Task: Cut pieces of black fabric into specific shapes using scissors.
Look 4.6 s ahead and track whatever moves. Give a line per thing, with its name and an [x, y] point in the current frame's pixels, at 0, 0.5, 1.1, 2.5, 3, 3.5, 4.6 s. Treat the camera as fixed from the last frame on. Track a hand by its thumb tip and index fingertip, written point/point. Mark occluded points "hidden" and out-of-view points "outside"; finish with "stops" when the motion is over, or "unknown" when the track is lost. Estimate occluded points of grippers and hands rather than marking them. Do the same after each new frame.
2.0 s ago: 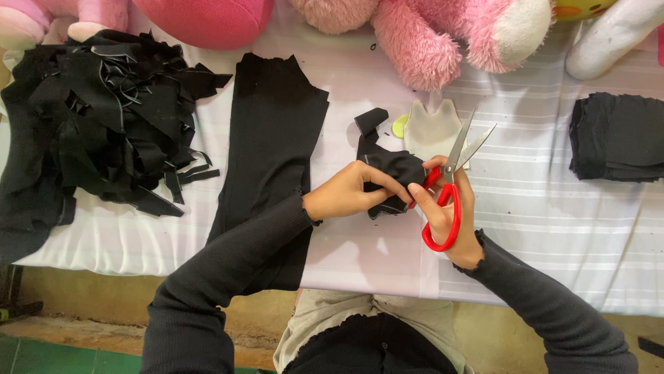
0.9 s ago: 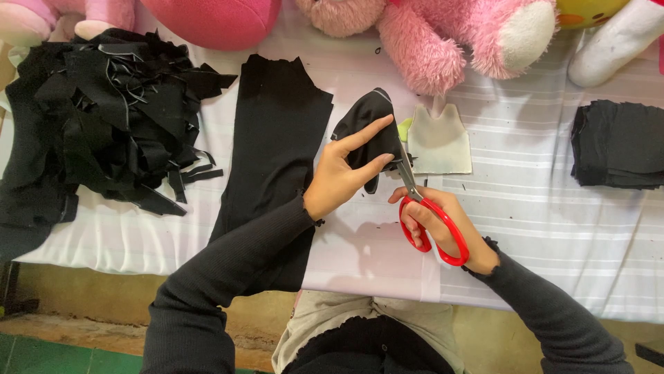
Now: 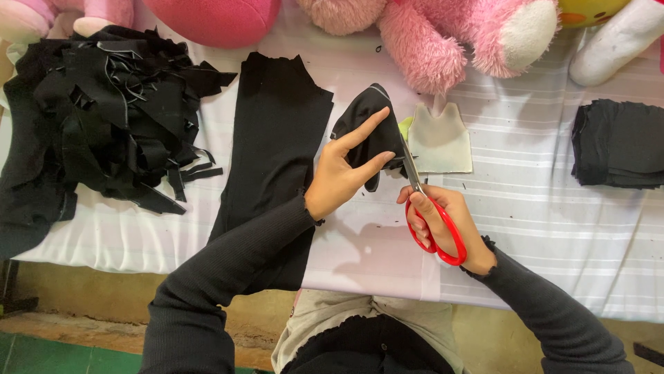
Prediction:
small chalk-marked black fabric piece: [370, 127] [371, 127] [383, 147] [386, 153] [377, 153] [388, 156] [390, 153]
left hand: [390, 154]/[383, 105] [391, 153]/[383, 104] [402, 171]/[400, 122] [406, 180]/[401, 128] [400, 169]/[402, 134] [400, 173]/[402, 130] [402, 176]/[400, 124]
right hand: [415, 192]/[399, 206] [414, 192]/[399, 206] [420, 196]/[396, 202] [427, 196]/[397, 211] [428, 194]/[402, 205] [419, 197]/[400, 203] [425, 194]/[402, 203]

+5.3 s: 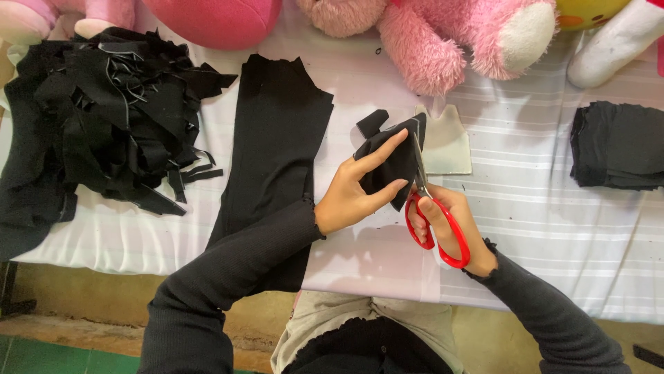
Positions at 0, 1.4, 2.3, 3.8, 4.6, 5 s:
small chalk-marked black fabric piece: [393, 159] [384, 155] [385, 156] [401, 161] [401, 158] [375, 150]
left hand: [403, 182]/[402, 134] [398, 169]/[395, 122] [397, 167]/[387, 120] [403, 176]/[402, 136] [404, 177]/[401, 134] [390, 156]/[386, 122]

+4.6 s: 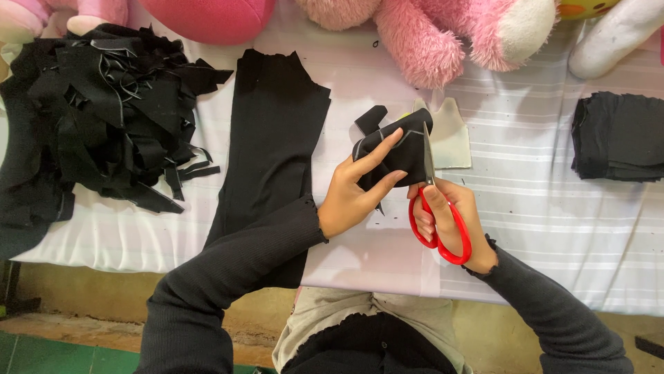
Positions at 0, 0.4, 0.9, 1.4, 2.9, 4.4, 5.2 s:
red-handled scissors: [431, 185] [413, 194] [415, 193] [417, 192] [413, 206] stops
small chalk-marked black fabric piece: [398, 154] [371, 146] [377, 154] [376, 155] [373, 170] stops
left hand: [401, 173]/[397, 129] [387, 151]/[382, 117] [387, 162]/[392, 126] [390, 161]/[391, 119] [380, 191]/[404, 143] [375, 194]/[403, 152] [372, 187]/[399, 146]
right hand: [428, 186]/[407, 200] [416, 202]/[394, 208] [411, 202]/[398, 211] [413, 198]/[403, 211] [407, 222]/[397, 223] [406, 224]/[399, 225] [405, 220]/[400, 228]

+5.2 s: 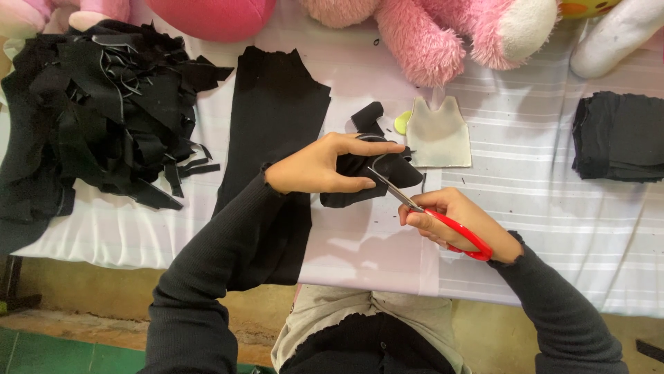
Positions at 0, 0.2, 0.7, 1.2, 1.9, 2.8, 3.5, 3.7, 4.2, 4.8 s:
red-handled scissors: [416, 207] [417, 205] [417, 200] [417, 198] [418, 194] [418, 198] [424, 198] stops
small chalk-marked black fabric piece: [373, 171] [375, 169] [375, 160] [378, 158] [382, 158] [382, 145] [390, 165] [390, 170] [393, 161] [392, 161]
left hand: [373, 185]/[401, 144] [378, 180]/[403, 135] [382, 176]/[403, 126] [387, 173]/[402, 121] [382, 156]/[396, 115] [383, 158]/[385, 99] [401, 183]/[401, 119] [397, 166]/[402, 121] [391, 165]/[398, 122] [392, 165]/[396, 118]
right hand: [407, 218]/[402, 227] [409, 212]/[405, 226] [410, 209]/[406, 224] [410, 206]/[403, 221] [413, 198]/[407, 218] [420, 211]/[396, 213] [414, 207]/[403, 219] [413, 204]/[404, 218] [416, 196]/[408, 222] [417, 194]/[412, 221]

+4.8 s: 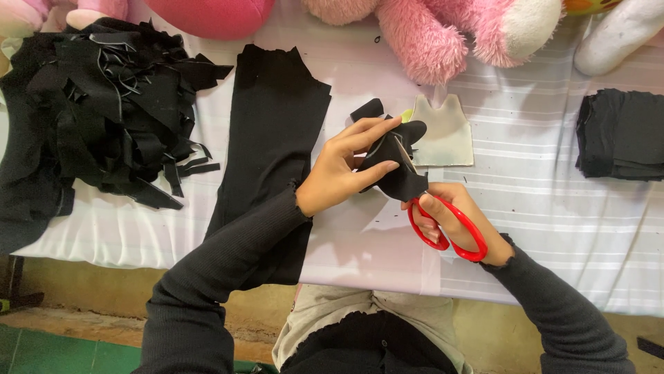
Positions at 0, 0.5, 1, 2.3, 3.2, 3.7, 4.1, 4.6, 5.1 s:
red-handled scissors: [423, 192] [422, 192] [420, 192] [414, 195] [417, 198] [417, 197] [416, 195] [438, 173] [415, 185]
small chalk-marked black fabric piece: [393, 160] [393, 156] [392, 154] [380, 152] [382, 169] [381, 168] [381, 166] [396, 144] [362, 137]
left hand: [393, 163]/[397, 116] [393, 165]/[391, 114] [387, 155]/[380, 113] [384, 147]/[381, 101] [387, 179]/[409, 137] [384, 179]/[408, 135] [384, 177]/[407, 132] [378, 161]/[377, 150] [351, 114]/[349, 100]
right hand: [418, 193]/[413, 220] [419, 193]/[412, 219] [419, 192]/[409, 217] [417, 203]/[401, 219] [412, 207]/[407, 228] [410, 205]/[407, 224] [410, 201]/[405, 220] [439, 171]/[417, 189] [415, 190]/[402, 207]

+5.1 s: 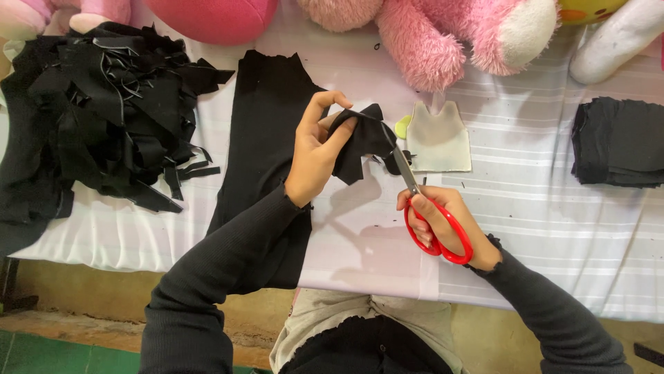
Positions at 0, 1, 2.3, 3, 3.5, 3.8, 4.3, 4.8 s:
red-handled scissors: [415, 190] [420, 192] [428, 189] [428, 189] [424, 190] stops
small chalk-marked black fabric piece: [363, 142] [371, 148] [382, 167] stops
left hand: [352, 120]/[351, 106] [380, 148]/[373, 134] [389, 162]/[397, 128] [384, 154]/[389, 122] [387, 158]/[390, 124] [387, 158]/[391, 123] [388, 161]/[391, 126] [389, 161]/[394, 128]
right hand: [415, 195]/[402, 212] [412, 202]/[390, 197] [418, 200]/[399, 183] [415, 207]/[412, 178] [411, 206]/[408, 192] [411, 206]/[408, 195] [410, 207]/[405, 200] [409, 205]/[404, 200]

